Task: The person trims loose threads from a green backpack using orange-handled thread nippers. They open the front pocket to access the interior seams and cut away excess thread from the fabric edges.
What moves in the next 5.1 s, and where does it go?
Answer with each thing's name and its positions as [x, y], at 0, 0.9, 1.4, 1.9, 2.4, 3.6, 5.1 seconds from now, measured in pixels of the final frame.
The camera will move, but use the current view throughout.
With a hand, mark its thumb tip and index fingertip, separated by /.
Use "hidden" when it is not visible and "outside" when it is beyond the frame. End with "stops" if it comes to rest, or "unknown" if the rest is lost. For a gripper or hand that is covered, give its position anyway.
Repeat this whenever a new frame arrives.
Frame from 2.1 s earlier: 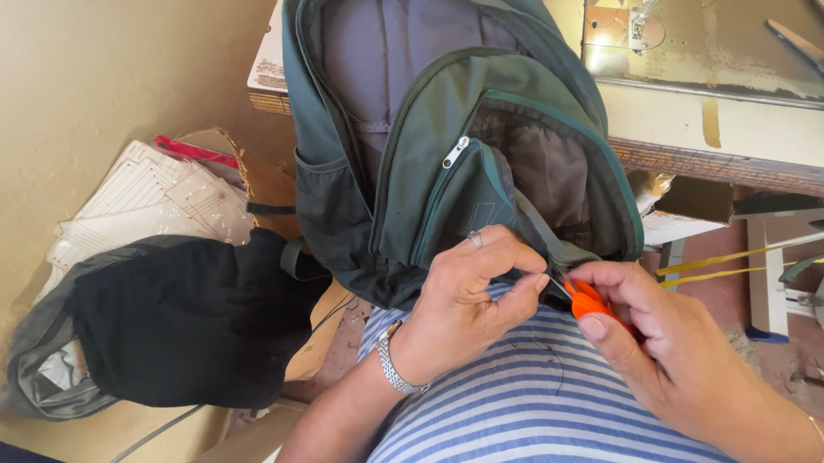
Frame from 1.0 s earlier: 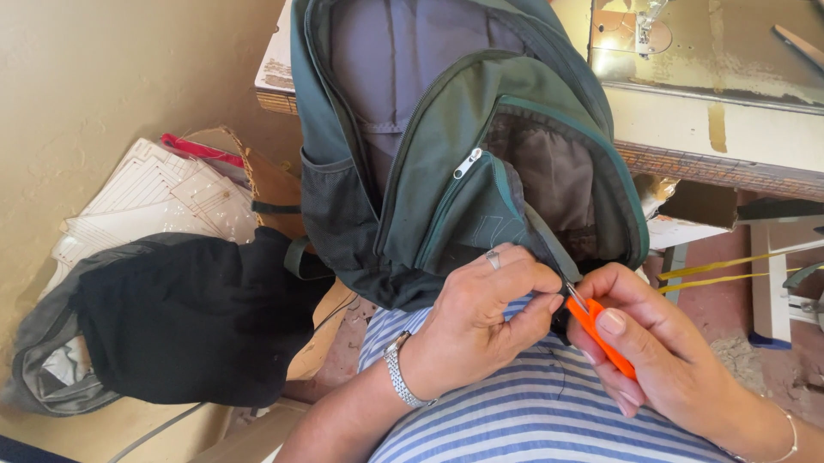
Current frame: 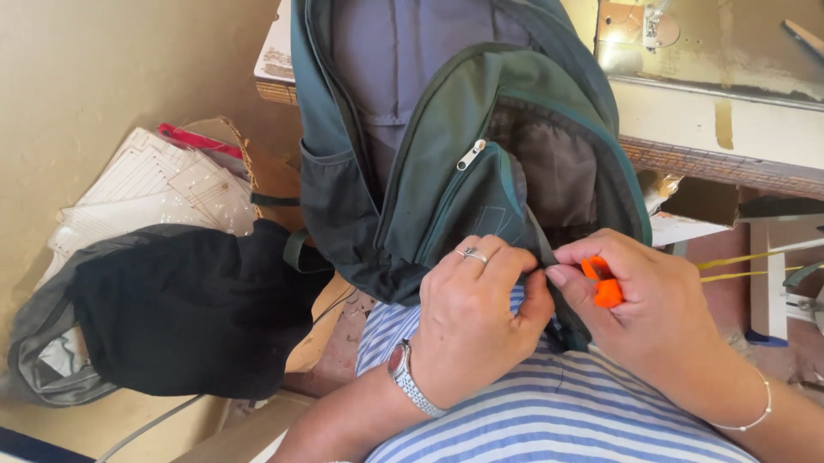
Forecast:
green backpack: [451, 147] [452, 150] [451, 151] [454, 151] [463, 127] [493, 130] [495, 132]
orange-handled thread nippers: [603, 283] [637, 274] [619, 296] [641, 264] [676, 230] [710, 143] [690, 150]
left hand: [533, 271]/[528, 271] [530, 271]/[528, 270] [547, 264]/[536, 276] [527, 278]/[530, 293] [570, 219]/[585, 208] [596, 147]/[625, 88] [605, 166]/[632, 107]
right hand: [558, 272]/[567, 261] [590, 259]/[591, 255] [584, 264]/[584, 266] [590, 260]/[593, 270] [617, 228]/[612, 231] [646, 154]/[616, 158] [635, 151]/[628, 146]

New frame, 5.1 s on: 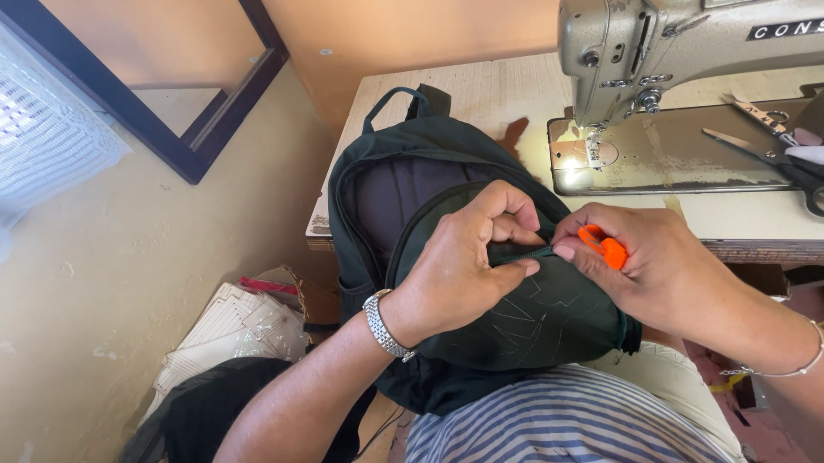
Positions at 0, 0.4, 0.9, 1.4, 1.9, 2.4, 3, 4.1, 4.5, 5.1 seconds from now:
green backpack: [457, 255] [456, 255] [451, 239] [445, 263] [440, 270] [439, 269] [435, 270] [440, 255] [445, 252] [438, 260]
orange-handled thread nippers: [604, 246] [613, 237] [653, 287] [653, 413] [599, 416] [596, 320] [607, 328] [632, 342] [616, 323] [619, 329]
left hand: [534, 268]/[531, 230] [537, 272]/[525, 235] [515, 277]/[535, 255] [485, 327]/[498, 326] [532, 350]/[512, 327] [525, 350]/[506, 326] [511, 332]/[505, 324] [510, 301]/[501, 331] [500, 315]/[511, 323] [520, 316]/[511, 342]
right hand: [564, 252]/[562, 248] [563, 252]/[566, 259] [590, 317]/[611, 280] [626, 363]/[640, 386] [577, 373]/[592, 396] [552, 329]/[552, 324] [559, 323]/[566, 328] [579, 344]/[577, 341] [572, 319]/[568, 317] [571, 319]/[573, 319]

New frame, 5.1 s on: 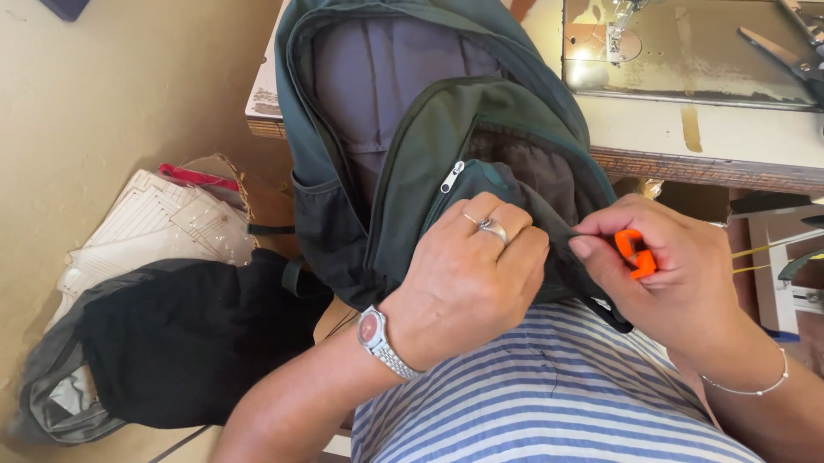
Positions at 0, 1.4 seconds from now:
orange-handled thread nippers: [636, 255] [600, 301]
left hand: [537, 236]/[520, 266] [543, 258]/[554, 254]
right hand: [579, 241]/[583, 240] [584, 317]/[580, 269]

